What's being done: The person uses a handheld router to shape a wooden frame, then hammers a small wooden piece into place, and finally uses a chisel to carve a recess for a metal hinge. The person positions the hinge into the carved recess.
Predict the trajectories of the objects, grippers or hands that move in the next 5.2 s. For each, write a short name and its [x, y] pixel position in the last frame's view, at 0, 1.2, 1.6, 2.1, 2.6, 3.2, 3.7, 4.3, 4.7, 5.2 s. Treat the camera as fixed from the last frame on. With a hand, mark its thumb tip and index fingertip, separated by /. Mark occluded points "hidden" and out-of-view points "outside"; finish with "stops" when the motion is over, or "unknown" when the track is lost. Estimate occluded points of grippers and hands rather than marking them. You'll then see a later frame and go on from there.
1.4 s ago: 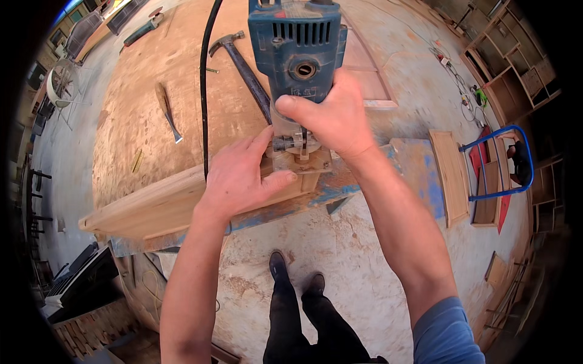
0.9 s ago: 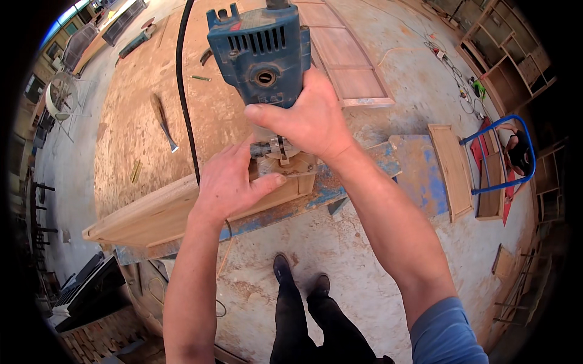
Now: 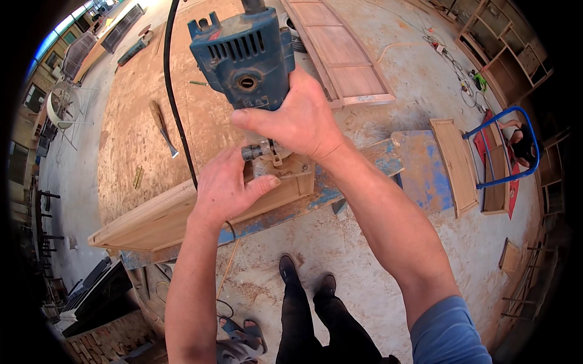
left hand: [281, 180]/[250, 158] [277, 179]/[248, 154] [278, 179]/[251, 155] [277, 177]/[246, 163] [276, 176]/[240, 169] [276, 175]/[242, 162] [276, 174]/[241, 157] [276, 183]/[245, 143] stops

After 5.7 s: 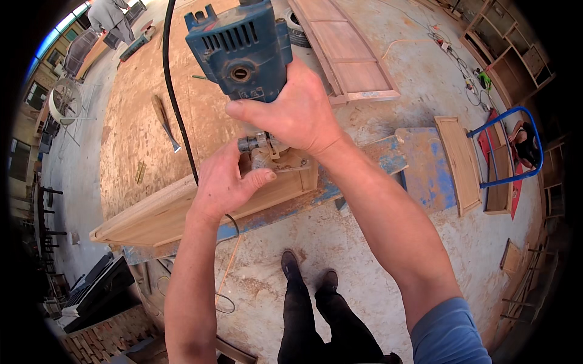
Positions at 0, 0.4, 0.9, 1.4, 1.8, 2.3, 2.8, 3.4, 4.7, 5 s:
left hand: [278, 175]/[248, 142] [277, 174]/[246, 140] [276, 170]/[244, 148] [277, 180]/[250, 141] [277, 181]/[249, 147] [275, 178]/[246, 154] [275, 173]/[243, 151] [269, 171]/[246, 147] [270, 181]/[235, 163] [270, 180]/[238, 149]
right hand: [228, 111]/[255, 70] [227, 110]/[254, 67] [227, 106]/[254, 66] [228, 118]/[251, 72] [225, 118]/[247, 71] [225, 116]/[248, 68] [224, 111]/[249, 68] [225, 106]/[251, 66] [220, 119]/[244, 73] [220, 118]/[243, 71]

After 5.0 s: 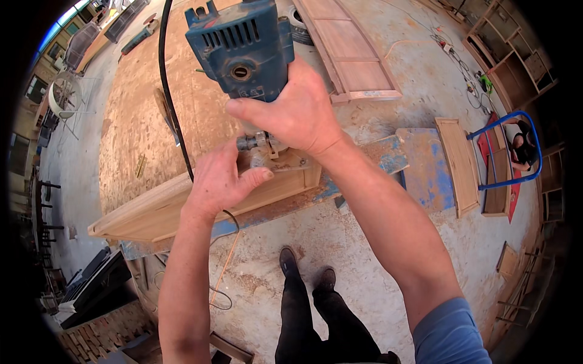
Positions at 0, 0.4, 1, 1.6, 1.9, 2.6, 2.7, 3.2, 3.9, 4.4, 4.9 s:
right hand: [228, 110]/[252, 65] [228, 108]/[254, 65] [226, 102]/[256, 61] [229, 107]/[256, 64] [227, 115]/[251, 68] [223, 112]/[250, 66] [224, 112]/[250, 66] [223, 108]/[250, 64] [221, 100]/[253, 64] [223, 114]/[252, 72] [219, 114]/[247, 70]

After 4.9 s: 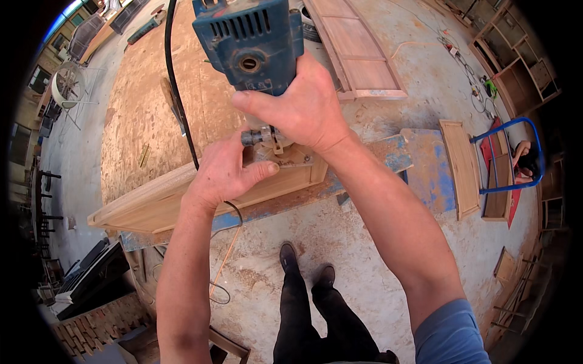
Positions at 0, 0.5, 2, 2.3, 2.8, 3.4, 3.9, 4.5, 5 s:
left hand: [280, 170]/[258, 134] [279, 165]/[249, 141] [273, 171]/[238, 154] [271, 171]/[236, 156] [270, 168]/[232, 158] [268, 162]/[241, 141] [271, 162]/[244, 139] [267, 173]/[239, 130] [268, 170]/[239, 131]
right hand: [233, 103]/[263, 61] [233, 99]/[262, 58] [232, 101]/[261, 61] [230, 102]/[259, 62] [228, 100]/[257, 61] [228, 93]/[258, 58] [232, 89]/[260, 57] [226, 103]/[253, 64] [223, 103]/[251, 62]

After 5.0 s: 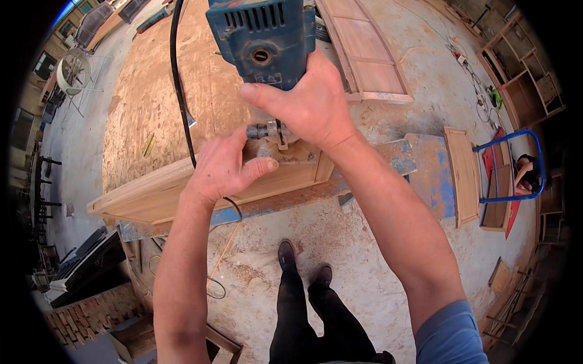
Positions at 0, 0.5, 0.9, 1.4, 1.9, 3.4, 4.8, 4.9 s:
left hand: [278, 166]/[249, 126] [278, 162]/[249, 129] [279, 159]/[250, 134] [275, 170]/[249, 125] [274, 165]/[250, 134] [278, 158]/[245, 148] [279, 160]/[250, 141] [280, 160]/[252, 139]
right hand: [240, 95]/[269, 56] [239, 90]/[271, 54] [241, 86]/[271, 52] [239, 97]/[271, 58] [234, 92]/[265, 53] [239, 88]/[265, 51] [242, 84]/[270, 51] [245, 84]/[273, 50]

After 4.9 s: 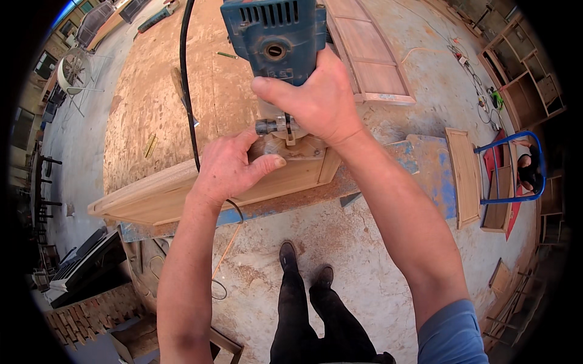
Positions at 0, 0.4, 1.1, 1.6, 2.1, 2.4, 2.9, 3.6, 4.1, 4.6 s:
blue handheld trim router: [278, 60] [291, 56] [304, 53] [310, 52] [316, 62] [319, 71] [353, 148] [385, 269] [360, 331] outside
left hand: [285, 163]/[256, 141] [291, 161]/[260, 136] [291, 159]/[255, 140] [293, 158]/[253, 142] [295, 164]/[255, 142] [281, 166]/[263, 132] [263, 155]/[262, 124] [351, 273]/[354, 254] [356, 328]/[340, 286] outside/[253, 349]
right hand: [251, 86]/[279, 52] [264, 81]/[293, 48] [277, 77]/[303, 48] [284, 76]/[309, 48] [286, 84]/[309, 53] [291, 92]/[313, 61] [329, 179]/[342, 131] [370, 290]/[376, 247] [379, 331]/[380, 308] [255, 358]/[226, 353]

